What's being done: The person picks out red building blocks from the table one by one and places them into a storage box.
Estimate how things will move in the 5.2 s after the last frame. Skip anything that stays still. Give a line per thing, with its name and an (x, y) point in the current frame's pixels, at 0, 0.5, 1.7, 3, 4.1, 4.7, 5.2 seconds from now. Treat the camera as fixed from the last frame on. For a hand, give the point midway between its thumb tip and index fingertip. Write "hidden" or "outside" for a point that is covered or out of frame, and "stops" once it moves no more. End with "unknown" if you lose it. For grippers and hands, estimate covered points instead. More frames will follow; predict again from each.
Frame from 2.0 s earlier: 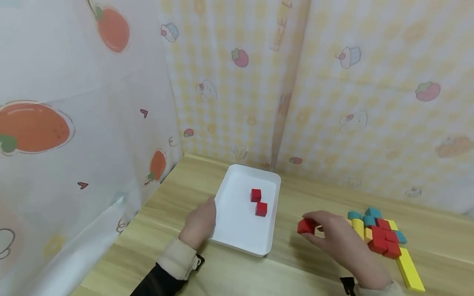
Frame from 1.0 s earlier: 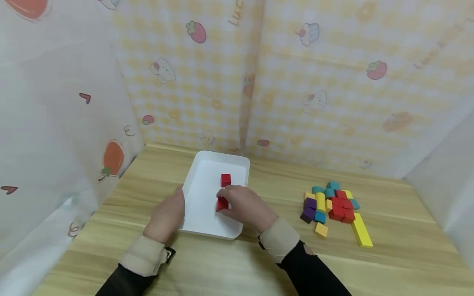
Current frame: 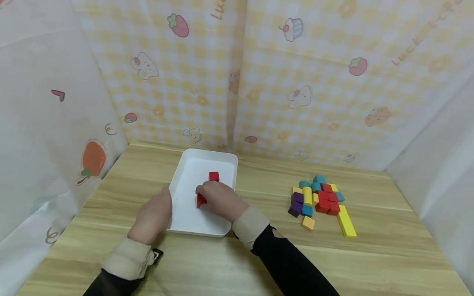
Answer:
right hand: (197, 203) (196, 203) (241, 208) (288, 211) (315, 204) (317, 206) (317, 207)

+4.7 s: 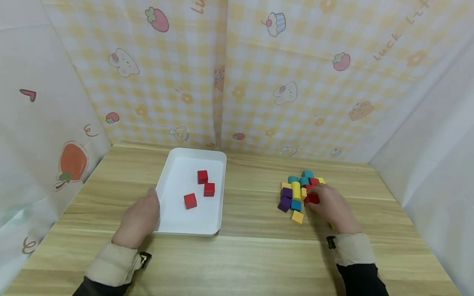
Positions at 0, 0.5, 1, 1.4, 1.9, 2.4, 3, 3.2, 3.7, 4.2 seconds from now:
red cube block: (313, 199) (312, 199) (311, 200) (310, 198) (288, 198) (264, 198) (228, 199) (219, 200) (212, 207) (210, 209)
right hand: (306, 201) (306, 202) (305, 203) (303, 202) (283, 202) (257, 202) (221, 204) (211, 206) (204, 211) (204, 212)

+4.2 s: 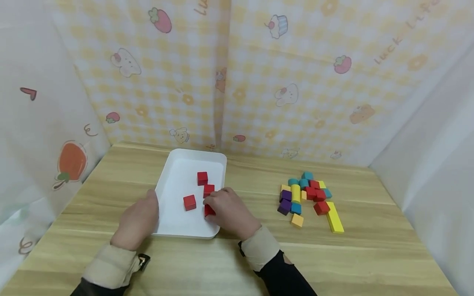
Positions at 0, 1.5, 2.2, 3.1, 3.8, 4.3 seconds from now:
right hand: (203, 214) (204, 212) (239, 204) (307, 205) (316, 211) (310, 210)

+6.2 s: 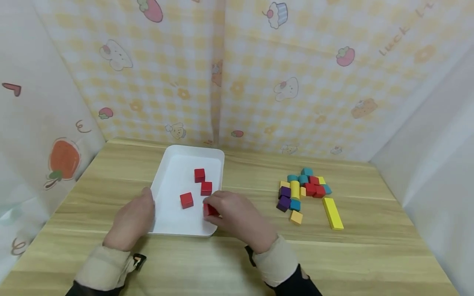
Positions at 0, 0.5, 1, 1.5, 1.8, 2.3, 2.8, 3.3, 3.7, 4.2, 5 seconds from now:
red cube block: (212, 209) (192, 214) (191, 218) (191, 218) (192, 219) (194, 215) stops
right hand: (202, 216) (186, 215) (187, 218) (188, 217) (187, 219) (198, 211) (232, 205) (265, 197) (292, 189) (310, 193) (312, 193)

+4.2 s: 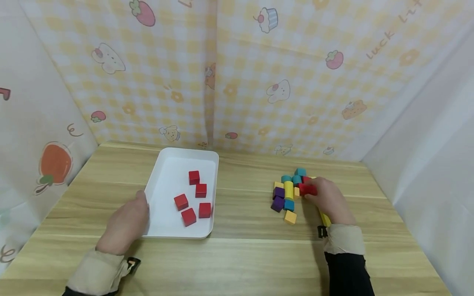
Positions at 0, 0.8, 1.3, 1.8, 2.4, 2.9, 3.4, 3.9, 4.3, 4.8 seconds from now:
red cube block: (312, 190) (312, 191) (311, 193) (310, 191) (281, 191) (245, 200) (219, 196) (191, 192) (183, 181) (170, 183)
right hand: (303, 193) (305, 193) (305, 196) (303, 196) (274, 194) (239, 203) (211, 200) (183, 195) (176, 183) (166, 187)

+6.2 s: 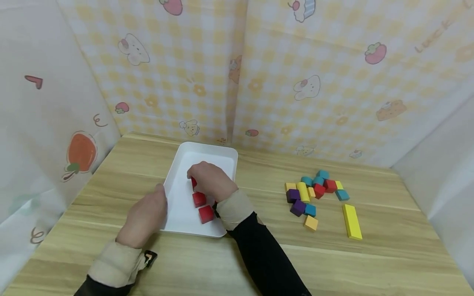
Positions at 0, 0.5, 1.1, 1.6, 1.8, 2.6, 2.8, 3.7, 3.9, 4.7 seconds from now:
red cube block: (319, 191) (319, 191) (319, 191) (319, 191) (319, 191) (320, 188) (319, 189) (317, 183) (286, 181) (219, 163)
right hand: (190, 185) (186, 182) (193, 172) (232, 180) (243, 184) (313, 191) (313, 190) (308, 185) (280, 180) (213, 165)

